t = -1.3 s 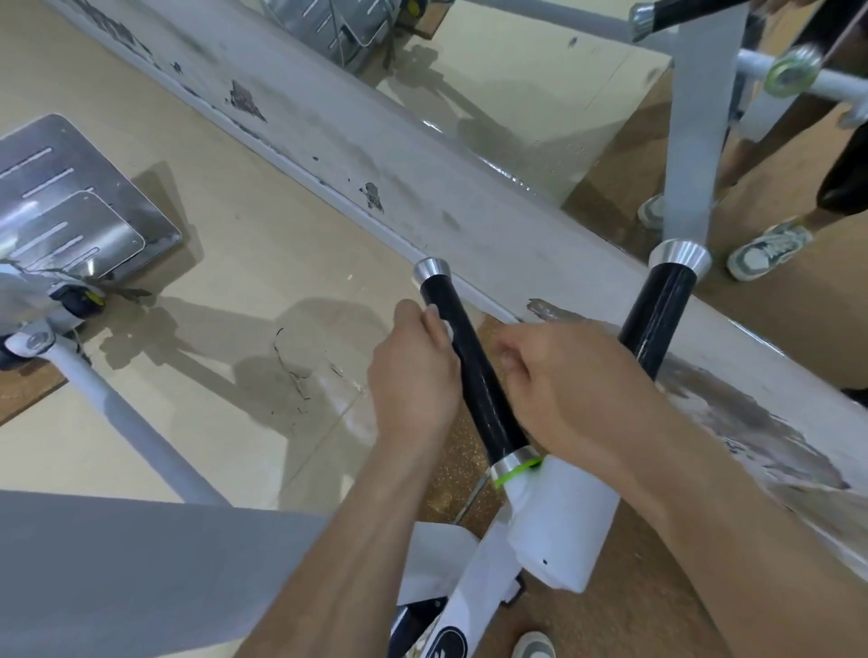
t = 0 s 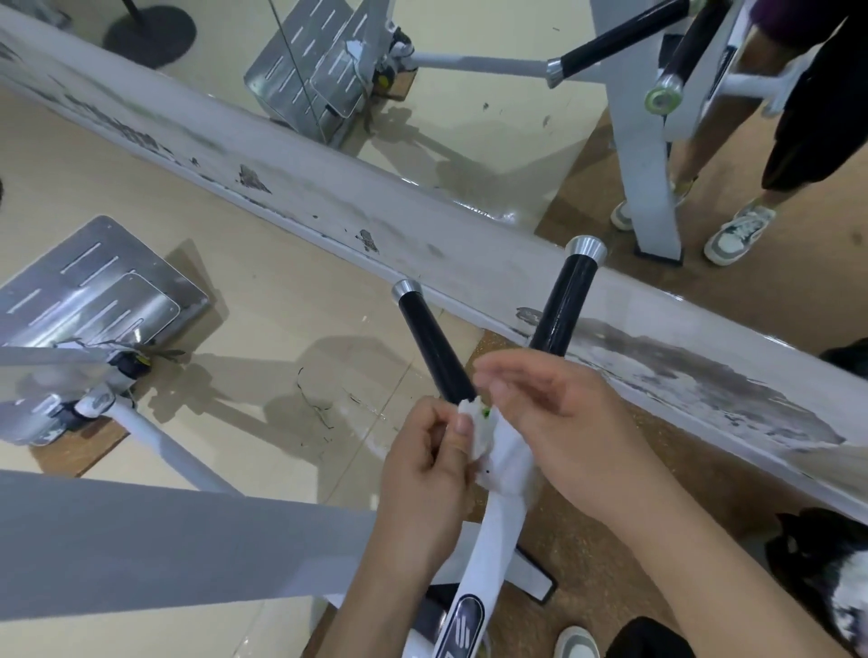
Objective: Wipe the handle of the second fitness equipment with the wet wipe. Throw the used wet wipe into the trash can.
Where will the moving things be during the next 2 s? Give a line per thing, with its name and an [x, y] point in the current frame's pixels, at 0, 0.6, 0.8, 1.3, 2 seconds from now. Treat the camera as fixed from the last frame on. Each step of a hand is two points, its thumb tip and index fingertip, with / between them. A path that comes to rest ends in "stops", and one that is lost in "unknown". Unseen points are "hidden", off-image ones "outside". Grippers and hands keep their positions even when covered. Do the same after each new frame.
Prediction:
white wet wipe: [477, 429] outside hidden hidden outside
right hand: [491, 380]/[468, 363] outside unknown

